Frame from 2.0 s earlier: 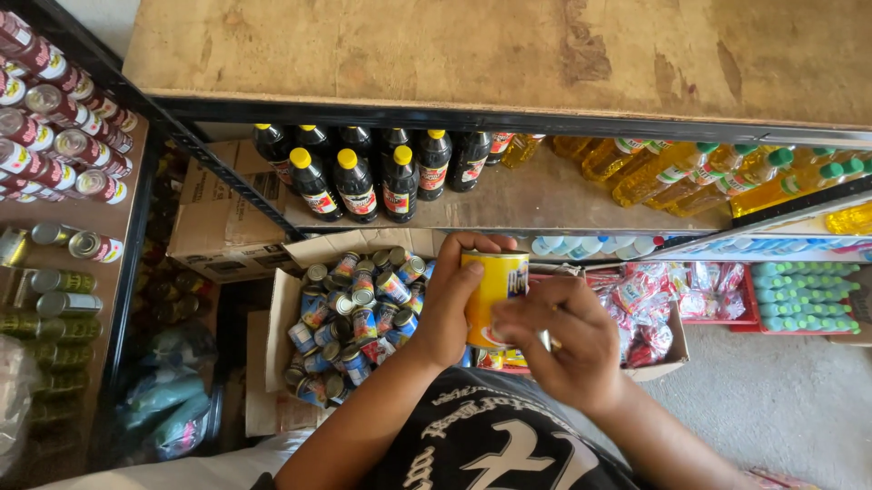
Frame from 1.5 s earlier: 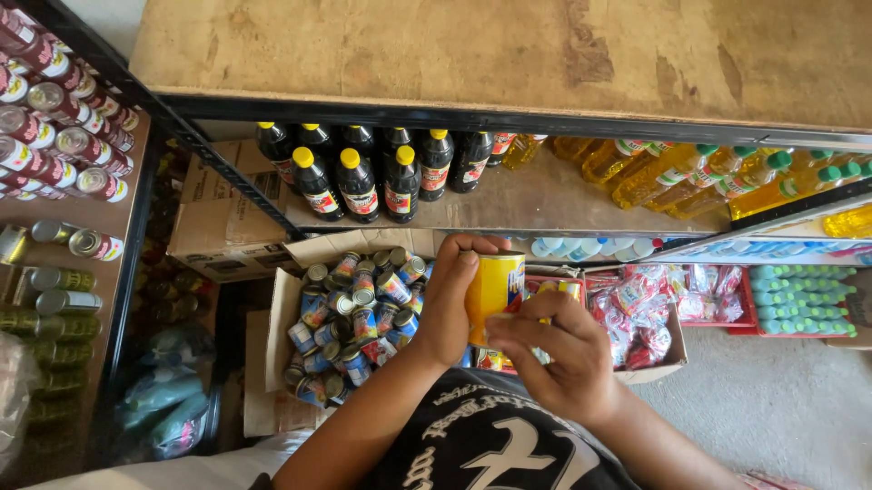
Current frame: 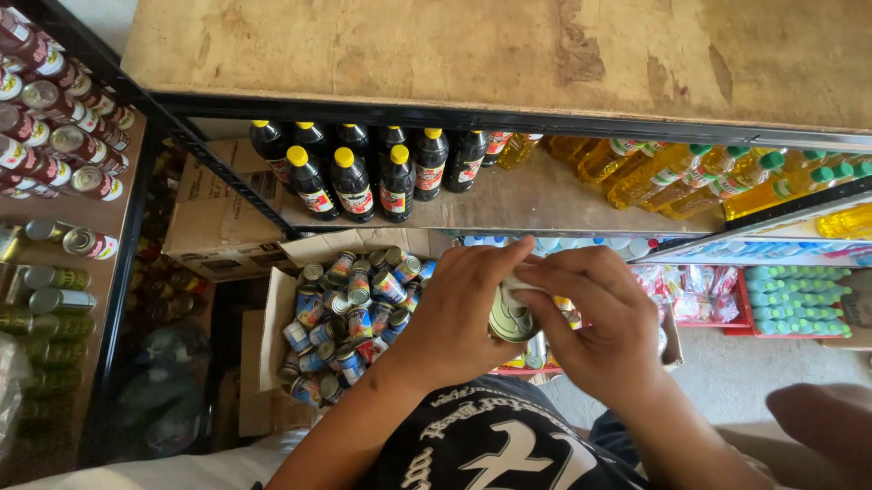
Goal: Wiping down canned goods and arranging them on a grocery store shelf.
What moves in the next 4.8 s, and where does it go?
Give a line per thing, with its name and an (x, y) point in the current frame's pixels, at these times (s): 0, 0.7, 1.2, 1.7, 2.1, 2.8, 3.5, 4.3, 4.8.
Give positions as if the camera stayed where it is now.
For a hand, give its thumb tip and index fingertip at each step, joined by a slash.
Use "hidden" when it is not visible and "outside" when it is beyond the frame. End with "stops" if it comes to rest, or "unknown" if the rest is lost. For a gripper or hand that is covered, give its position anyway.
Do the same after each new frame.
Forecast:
yellow Argentina corned beef can: (510, 313) (515, 313) (520, 320) (531, 313) (583, 329) (554, 343) (407, 339) (377, 358) (374, 354)
small white wiping cloth: (516, 290) hidden hidden (544, 284) (582, 348) (562, 334) (403, 377) (350, 352) (371, 335)
left hand: (529, 329)/(529, 242) (536, 339)/(547, 240) (539, 341)/(551, 243) (545, 345)/(557, 240) (589, 371)/(620, 263) (568, 384)/(592, 265) (444, 359)/(381, 264) (417, 366)/(335, 276) (419, 349)/(336, 273)
right hand: (524, 297)/(523, 274) (516, 321)/(514, 299) (533, 310)/(528, 291) (553, 303)/(556, 279) (593, 369)/(594, 346) (578, 359)/(574, 341) (427, 383)/(407, 375) (380, 346)/(344, 350) (378, 359)/(355, 353)

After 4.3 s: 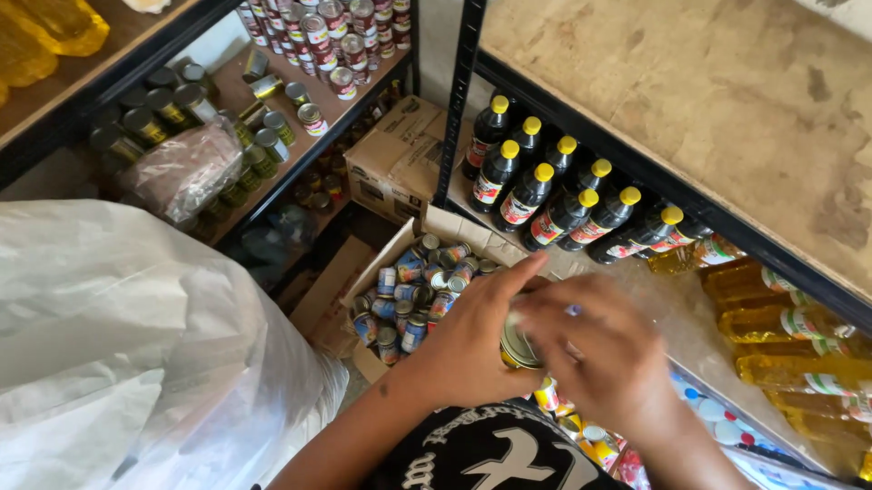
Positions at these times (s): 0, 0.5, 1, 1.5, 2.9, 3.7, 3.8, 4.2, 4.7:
yellow Argentina corned beef can: (519, 340) (522, 335) (528, 345) (506, 328) outside outside outside outside outside
small white wiping cloth: (518, 318) (539, 319) (559, 319) (578, 319) outside outside outside outside outside
left hand: (539, 372)/(539, 256) (549, 360)/(552, 253) (555, 365)/(566, 262) (524, 324)/(524, 263) (806, 454)/(802, 468) outside outside outside outside
right hand: (540, 332)/(519, 313) (529, 341)/(522, 322) (531, 335)/(534, 317) (580, 338)/(584, 303) outside outside outside outside outside

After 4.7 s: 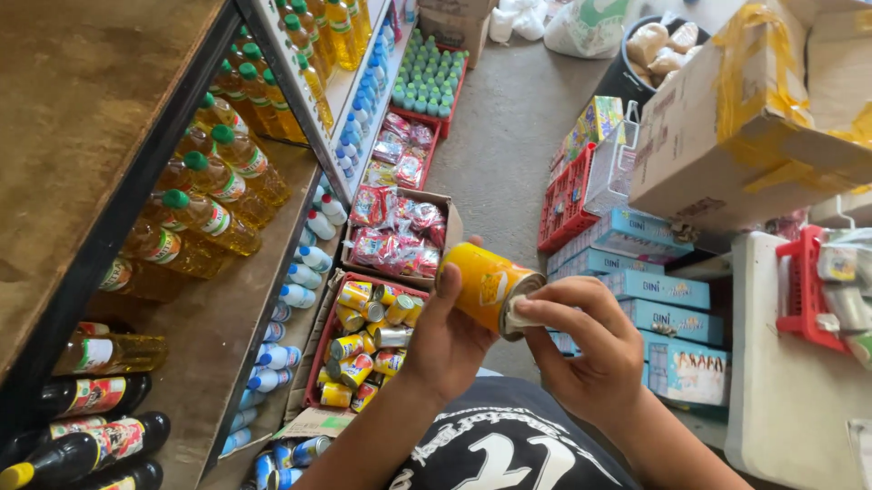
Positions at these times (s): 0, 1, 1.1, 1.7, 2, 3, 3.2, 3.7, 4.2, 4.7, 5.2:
yellow Argentina corned beef can: (488, 289) (486, 367) (493, 380) (489, 380) (485, 380) (489, 390) (487, 383) stops
small white wiping cloth: (522, 313) (512, 392) (510, 379) (495, 395) (512, 389) (506, 389) (481, 441) stops
left hand: (447, 271)/(477, 243) (447, 334)/(475, 329) (460, 344)/(492, 344) (464, 343)/(502, 347) (452, 342)/(483, 339) (464, 350)/(496, 354) (450, 347)/(485, 345) stops
right hand: (525, 329)/(522, 307) (526, 406)/(514, 393) (521, 396)/(516, 383) (502, 422)/(500, 403) (520, 407)/(514, 391) (519, 408)/(513, 392) (493, 461)/(478, 448) (501, 455)/(485, 444) (499, 462)/(480, 449) stops

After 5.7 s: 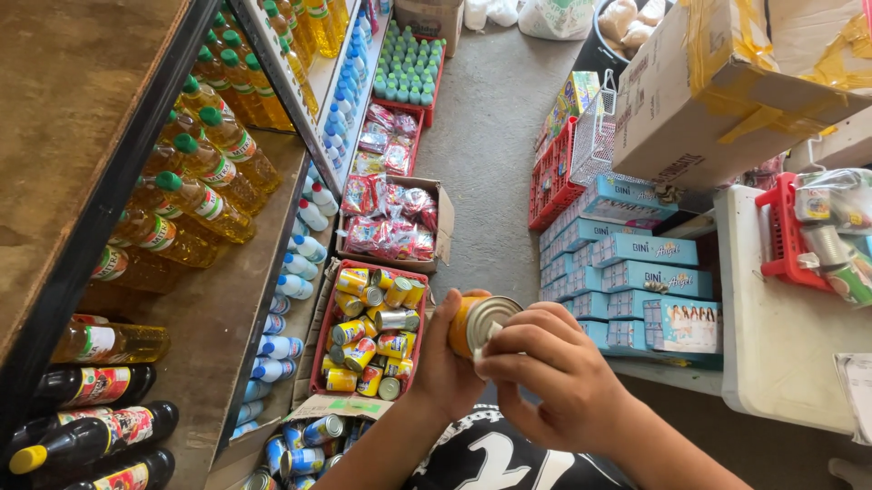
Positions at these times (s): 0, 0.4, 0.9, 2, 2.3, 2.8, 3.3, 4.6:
yellow Argentina corned beef can: (482, 328) (481, 329) (481, 330) (483, 321) (483, 330) (450, 350) (415, 348) outside
small white wiping cloth: (486, 348) (494, 317) (495, 311) (494, 307) (494, 305) (449, 328) (406, 410) outside
left hand: (447, 295)/(482, 297) (463, 297)/(495, 302) (461, 298)/(491, 301) (457, 292)/(491, 297) (448, 293)/(483, 296) (409, 320)/(442, 315) (363, 334)/(390, 319) outside
right hand: (501, 384)/(483, 372) (495, 355)/(484, 338) (490, 351)/(483, 334) (486, 361)/(478, 344) (506, 325)/(498, 308) (457, 359)/(439, 355) (425, 431)/(407, 433) outside

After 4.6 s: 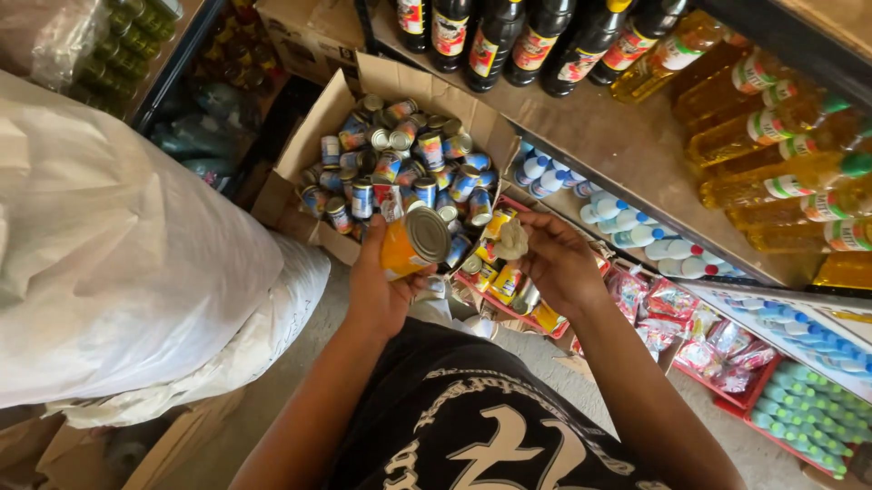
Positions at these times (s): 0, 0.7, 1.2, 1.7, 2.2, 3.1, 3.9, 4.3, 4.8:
yellow Argentina corned beef can: (413, 244) (484, 204) (822, 296) outside outside outside outside outside outside
small white wiping cloth: (511, 241) (545, 239) hidden hidden hidden hidden hidden hidden hidden
left hand: (374, 210)/(405, 229) (493, 195)/(476, 186) (741, 329)/(769, 178) outside outside outside outside outside outside
right hand: (530, 234)/(520, 218) (560, 230)/(554, 225) (666, 329)/(741, 266) outside outside outside outside outside outside

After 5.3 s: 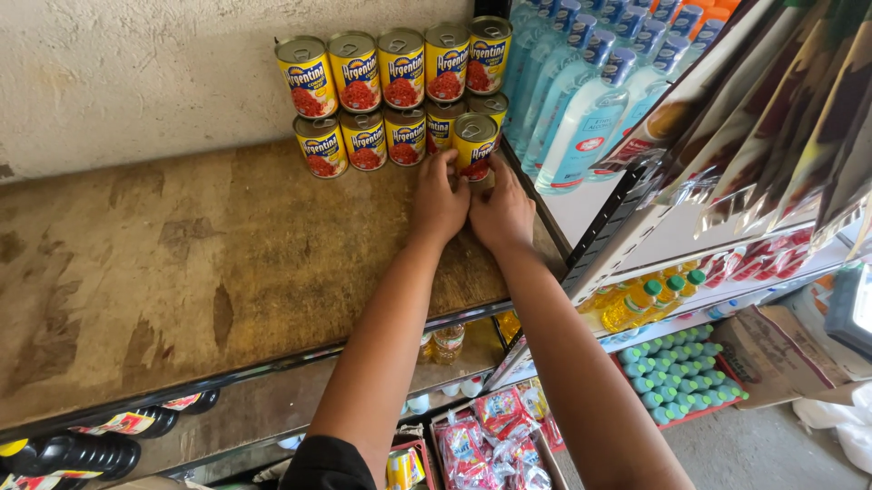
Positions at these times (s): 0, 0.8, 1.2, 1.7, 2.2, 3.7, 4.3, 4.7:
small white wiping cloth: hidden hidden hidden hidden outside outside (432, 430) (427, 436)
left hand: (464, 182)/(455, 153) (462, 179)/(451, 153) (453, 197)/(455, 178) (341, 355)/(341, 327) outside outside (412, 461)/(396, 452) (429, 448)/(402, 437)
right hand: (476, 193)/(491, 160) (469, 190)/(482, 185) (461, 199)/(469, 187) (351, 343)/(343, 317) outside outside (430, 432)/(432, 425) (429, 438)/(426, 425)

